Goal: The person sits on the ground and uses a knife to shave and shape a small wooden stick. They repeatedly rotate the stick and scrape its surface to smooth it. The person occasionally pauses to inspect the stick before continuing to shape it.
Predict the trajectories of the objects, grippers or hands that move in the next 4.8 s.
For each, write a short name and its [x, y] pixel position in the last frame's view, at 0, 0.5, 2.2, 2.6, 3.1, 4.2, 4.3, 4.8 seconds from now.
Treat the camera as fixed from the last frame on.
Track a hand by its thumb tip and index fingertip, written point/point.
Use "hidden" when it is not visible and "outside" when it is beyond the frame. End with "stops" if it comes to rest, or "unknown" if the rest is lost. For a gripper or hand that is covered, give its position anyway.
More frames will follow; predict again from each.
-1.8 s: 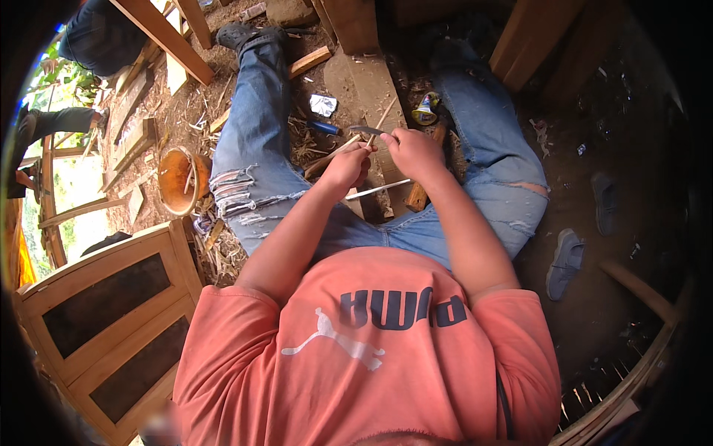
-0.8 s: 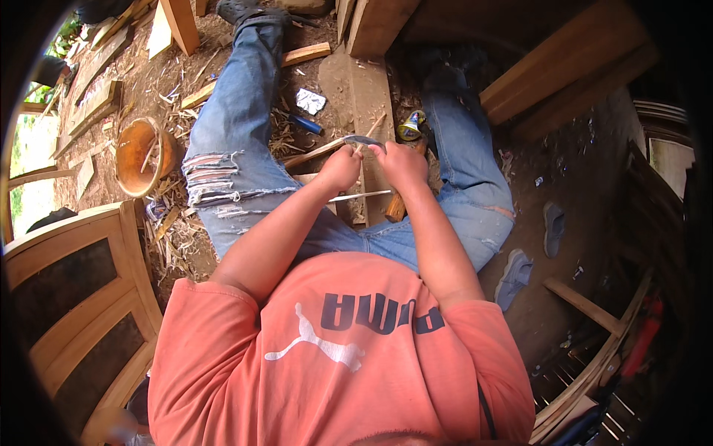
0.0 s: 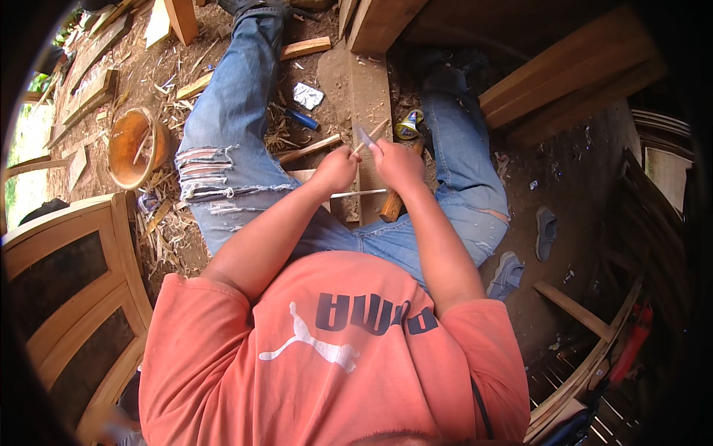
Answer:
curved knife with wooden handle: [375, 148] [379, 143] [390, 137] [381, 145] [381, 141] [398, 132] [377, 145] [382, 139]
right hand: [379, 143]/[385, 149] [382, 139]/[391, 150] [381, 138]/[392, 151] [383, 139]/[394, 149] [381, 139]/[392, 150] [390, 133]/[402, 143] [379, 141]/[393, 148] [387, 138]/[401, 146]

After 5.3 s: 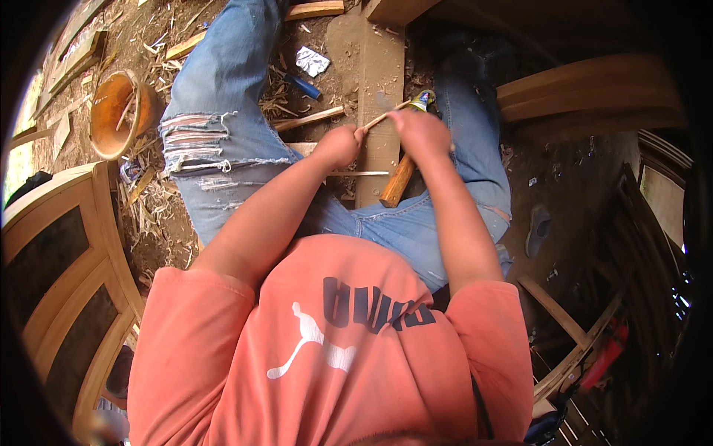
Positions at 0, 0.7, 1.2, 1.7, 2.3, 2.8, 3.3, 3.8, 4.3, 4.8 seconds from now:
curved knife with wooden handle: [398, 116] [410, 113] [396, 118] [390, 125] [401, 112] [392, 118] [423, 104] [375, 62] [388, 67] [388, 67]
thin whittled wooden stick: [375, 122] [377, 121] [375, 122] [374, 122] [377, 121] [375, 121] [376, 121] [383, 137] [382, 131] [382, 124]
metal file with blue handle: [287, 76] [287, 76] [287, 76] [287, 76] [287, 76] [287, 76] [287, 76] [287, 76] [333, 84] [391, 101]
left hand: [364, 130]/[356, 140] [366, 129]/[357, 139] [366, 126]/[357, 138] [366, 128]/[357, 139] [366, 131]/[357, 141] [367, 128]/[357, 137] [366, 128]/[357, 139] [378, 139]/[367, 148] [375, 166]/[372, 160] [375, 130]/[368, 139]
right hand: [392, 117]/[405, 128] [403, 114]/[411, 126] [389, 120]/[400, 132] [387, 124]/[399, 134] [392, 118]/[404, 132] [384, 125]/[396, 135] [414, 104]/[421, 116] [373, 66]/[378, 60] [309, 90]/[309, 84] [401, 124]/[406, 119]

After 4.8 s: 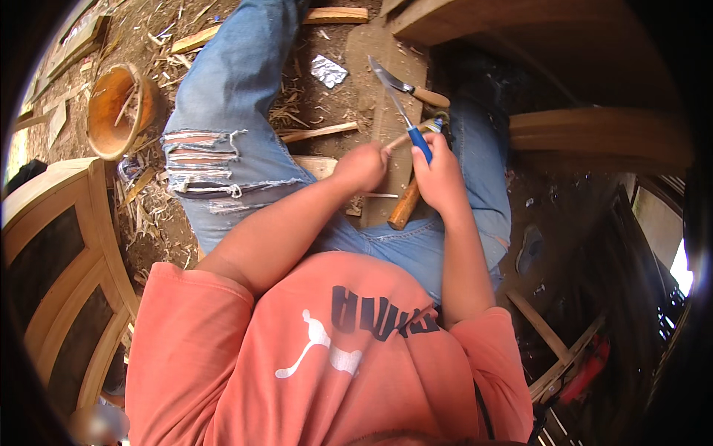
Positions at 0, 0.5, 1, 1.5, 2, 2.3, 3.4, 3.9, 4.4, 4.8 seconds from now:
thin whittled wooden stick: [394, 144] [386, 131] [384, 132] [388, 131] [387, 129] [379, 122] [384, 122] [398, 137] [400, 142] [396, 137]
metal file with blue handle: [411, 128] [420, 166] [423, 149] [413, 152] [423, 145] [417, 143] [405, 170] [412, 185] [412, 195] [405, 190]
left hand: [387, 150]/[378, 156] [373, 138]/[363, 145] [374, 139]/[361, 146] [376, 139]/[363, 145] [376, 139]/[364, 145] [370, 132]/[360, 139] [376, 134]/[368, 139] [398, 151]/[390, 153] [399, 169]/[396, 138] [388, 167]/[389, 133]
right hand: [417, 149]/[421, 144] [417, 169]/[424, 169] [414, 153]/[422, 162] [408, 149]/[419, 162] [416, 144]/[426, 155] [409, 142]/[420, 153] [404, 173]/[400, 180] [409, 191]/[416, 168] [413, 197]/[412, 174] [403, 192]/[406, 167]

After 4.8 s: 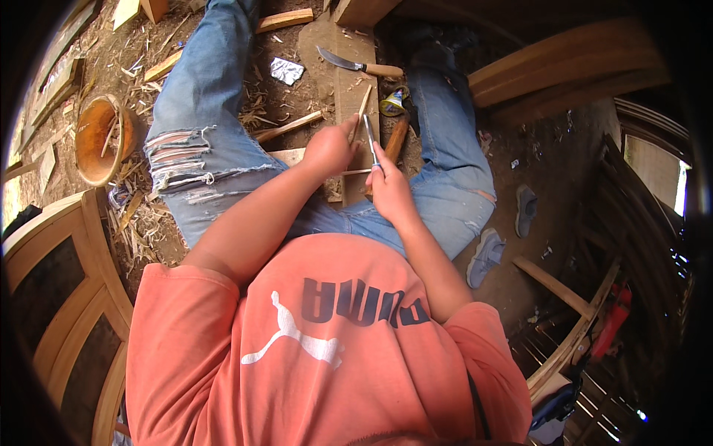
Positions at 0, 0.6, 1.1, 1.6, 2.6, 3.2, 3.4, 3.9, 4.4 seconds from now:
thin whittled wooden stick: [360, 117] [362, 117] [359, 119] [357, 120] [353, 187] [367, 152] [379, 171] [364, 179] [357, 174]
metal file with blue handle: [375, 161] [374, 154] [374, 150] [370, 150] [423, 203] [401, 198] [402, 199] [378, 199] [389, 211]
left hand: [358, 147]/[353, 115] [352, 165]/[354, 148] [344, 169]/[354, 145] [343, 161]/[352, 143] [367, 231]/[386, 222] [369, 213]/[394, 203] [364, 177]/[363, 142] [361, 172]/[362, 165] [357, 171]/[356, 161]
right hand: [376, 166]/[375, 143] [373, 161]/[373, 138] [373, 165]/[373, 142] [371, 169]/[369, 147] [427, 211]/[416, 191] [381, 219]/[391, 208] [381, 219]/[391, 208] [371, 211]/[374, 205] [396, 217]/[386, 202]

